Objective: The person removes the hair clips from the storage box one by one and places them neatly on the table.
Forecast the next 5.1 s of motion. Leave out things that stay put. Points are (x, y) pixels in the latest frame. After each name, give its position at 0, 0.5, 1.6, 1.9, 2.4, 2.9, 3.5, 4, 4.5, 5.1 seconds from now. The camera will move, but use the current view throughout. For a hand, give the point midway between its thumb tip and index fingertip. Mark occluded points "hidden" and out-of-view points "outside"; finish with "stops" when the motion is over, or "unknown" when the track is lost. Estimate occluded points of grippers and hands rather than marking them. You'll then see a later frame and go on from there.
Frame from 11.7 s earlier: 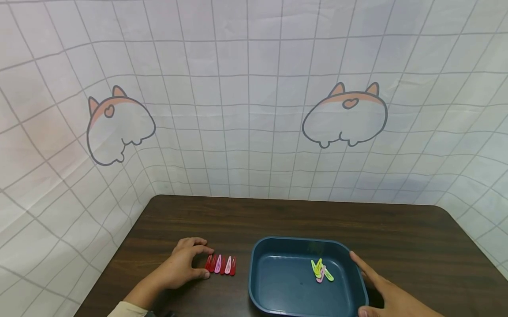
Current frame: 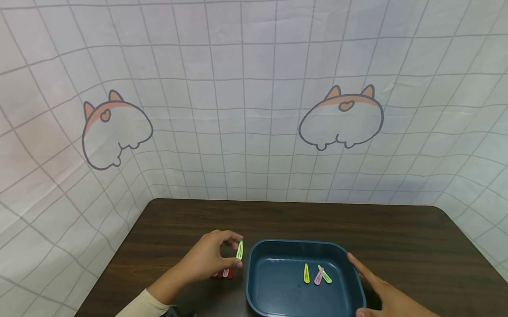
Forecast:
light green hair clip: (240, 251) (227, 253) (207, 263) (203, 264) stops
left hand: (243, 248) (230, 250) (210, 259) (208, 260) (206, 262) (206, 262) (218, 256) (244, 257) (268, 261) (281, 261)

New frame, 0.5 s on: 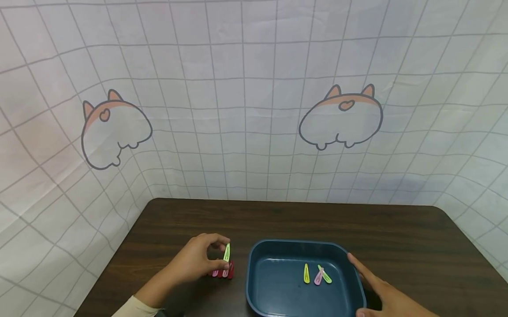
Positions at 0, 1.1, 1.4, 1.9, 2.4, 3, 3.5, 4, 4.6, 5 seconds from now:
light green hair clip: (227, 253) (207, 262) (203, 264) stops
left hand: (230, 250) (210, 258) (208, 260) (206, 262) (206, 262) (218, 256) (244, 256) (267, 261) (281, 261) (289, 262)

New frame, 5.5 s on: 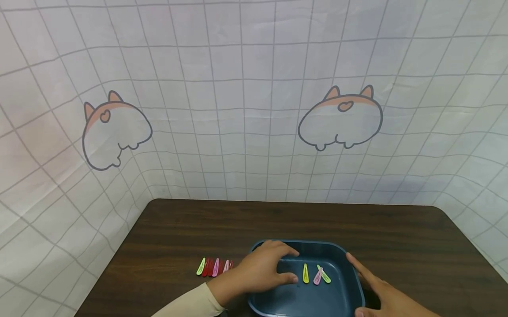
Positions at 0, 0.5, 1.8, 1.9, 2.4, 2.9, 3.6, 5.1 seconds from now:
yellow hair clip: (306, 273) (306, 273) (306, 273) (306, 274) (306, 277) (305, 279) (304, 266) (268, 249)
left hand: (297, 262) (303, 265) (305, 270) (305, 270) (306, 274) (306, 276) (304, 262) (269, 245)

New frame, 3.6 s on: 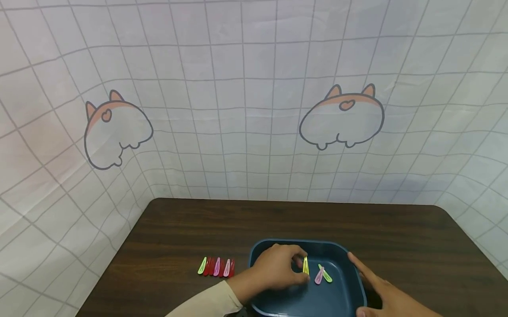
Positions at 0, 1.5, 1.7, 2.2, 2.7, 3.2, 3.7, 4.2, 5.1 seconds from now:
yellow hair clip: (306, 266) (269, 248) (263, 245) (247, 244) (233, 251) (223, 254) (214, 257) (204, 260) (198, 265)
left hand: (305, 262) (270, 245) (264, 242) (249, 242) (236, 249) (226, 251) (217, 253) (208, 255) (201, 260)

